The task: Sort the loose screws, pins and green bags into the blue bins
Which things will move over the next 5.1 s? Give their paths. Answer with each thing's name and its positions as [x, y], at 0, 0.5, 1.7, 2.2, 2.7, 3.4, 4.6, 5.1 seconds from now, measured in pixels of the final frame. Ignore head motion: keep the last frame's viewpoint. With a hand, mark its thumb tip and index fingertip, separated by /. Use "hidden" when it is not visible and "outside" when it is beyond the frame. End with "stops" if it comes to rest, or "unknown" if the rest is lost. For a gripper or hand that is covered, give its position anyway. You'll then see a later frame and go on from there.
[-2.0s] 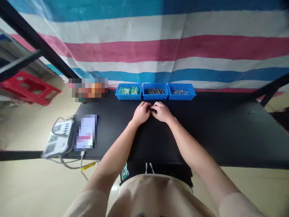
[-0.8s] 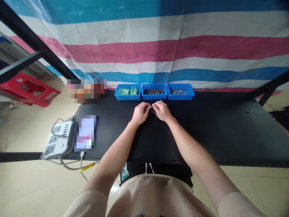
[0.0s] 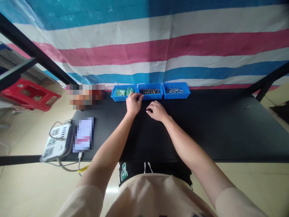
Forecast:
orange printed packet: [89, 97] [89, 97] [92, 100] [90, 93] [89, 92] [89, 91] hidden hidden
left hand: [142, 95]/[142, 97] [143, 91]/[144, 93] [95, 107]/[87, 101] [89, 101]/[85, 96] [92, 100]/[83, 92] [94, 98]/[80, 89] unknown

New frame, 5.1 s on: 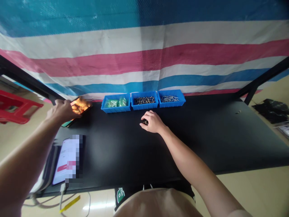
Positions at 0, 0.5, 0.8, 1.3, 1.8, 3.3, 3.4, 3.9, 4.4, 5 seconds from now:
orange printed packet: hidden [77, 105] [74, 103] [74, 102] [74, 103] [68, 109] stops
right hand: [140, 124]/[142, 122] [140, 124]/[141, 121] [140, 124]/[141, 121] [140, 125]/[142, 122] [140, 125]/[142, 122] [144, 116]/[143, 118] [145, 115]/[144, 117] [144, 117]/[144, 114] [143, 117]/[145, 119] [145, 116]/[147, 119]

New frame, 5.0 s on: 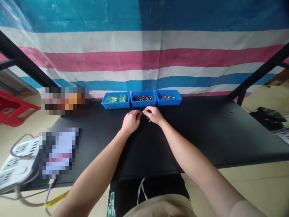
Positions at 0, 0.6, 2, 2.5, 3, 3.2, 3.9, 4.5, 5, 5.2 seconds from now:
left hand: [141, 114]/[142, 115] [140, 114]/[140, 116] [142, 115]/[143, 114] [142, 119]/[144, 117] [142, 119]/[143, 117] [142, 119]/[143, 118] [143, 118]/[144, 117] [142, 119]/[144, 113] [142, 117]/[145, 108] [143, 116]/[144, 108]
right hand: [143, 111]/[145, 115] [142, 111]/[144, 116] [144, 115]/[143, 116] [145, 115]/[145, 114] [145, 113]/[146, 115] [145, 113]/[146, 115] [147, 116]/[145, 116] [146, 115]/[144, 116] [145, 112]/[143, 113] [145, 112]/[143, 113]

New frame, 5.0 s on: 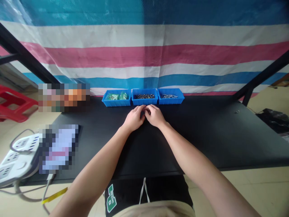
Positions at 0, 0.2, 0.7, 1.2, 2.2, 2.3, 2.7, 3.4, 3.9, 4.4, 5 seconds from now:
small metal screw: hidden hidden [143, 109] [145, 108] [153, 90] hidden hidden hidden hidden hidden hidden
left hand: [143, 115]/[146, 106] [143, 114]/[145, 106] [141, 112]/[144, 107] [144, 109]/[143, 109] [142, 112]/[142, 109] [142, 112]/[142, 109] [140, 112]/[142, 109] [142, 114]/[145, 110] stops
right hand: [146, 111]/[144, 111] [146, 110]/[144, 111] [145, 112]/[142, 110] [144, 109]/[143, 112] [153, 90]/[152, 91] [151, 94]/[150, 92] [146, 112]/[146, 108] [145, 116]/[144, 116] [146, 117]/[145, 116] [146, 114]/[142, 109] [145, 117]/[139, 110]

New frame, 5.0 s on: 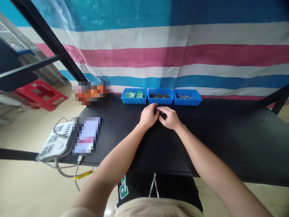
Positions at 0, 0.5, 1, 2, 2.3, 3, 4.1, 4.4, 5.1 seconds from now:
thin silver pin: hidden hidden [160, 109] [168, 100] [168, 91] hidden hidden hidden hidden
right hand: [160, 116]/[155, 108] [162, 110]/[157, 108] [162, 110]/[159, 111] [168, 99]/[166, 101] [170, 93]/[168, 94] [166, 106]/[164, 107] [162, 111]/[162, 113] [162, 111]/[162, 113] [161, 109]/[160, 111]

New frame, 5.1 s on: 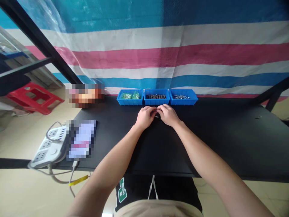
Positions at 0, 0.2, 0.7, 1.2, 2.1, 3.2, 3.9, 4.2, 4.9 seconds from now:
left hand: [156, 112]/[157, 110] [154, 110]/[155, 109] [153, 110]/[153, 107] [154, 111]/[154, 108] [159, 121]/[159, 117] [157, 112]/[156, 113] [152, 112]/[156, 108] [152, 112]/[155, 108] [150, 111]/[153, 107]
right hand: [158, 110]/[156, 111] [157, 110]/[154, 110] [156, 114]/[151, 106] [158, 108]/[164, 95] [159, 107]/[161, 99] [157, 110]/[156, 113] [157, 110]/[154, 108] [156, 112]/[152, 109] [155, 114]/[151, 109]

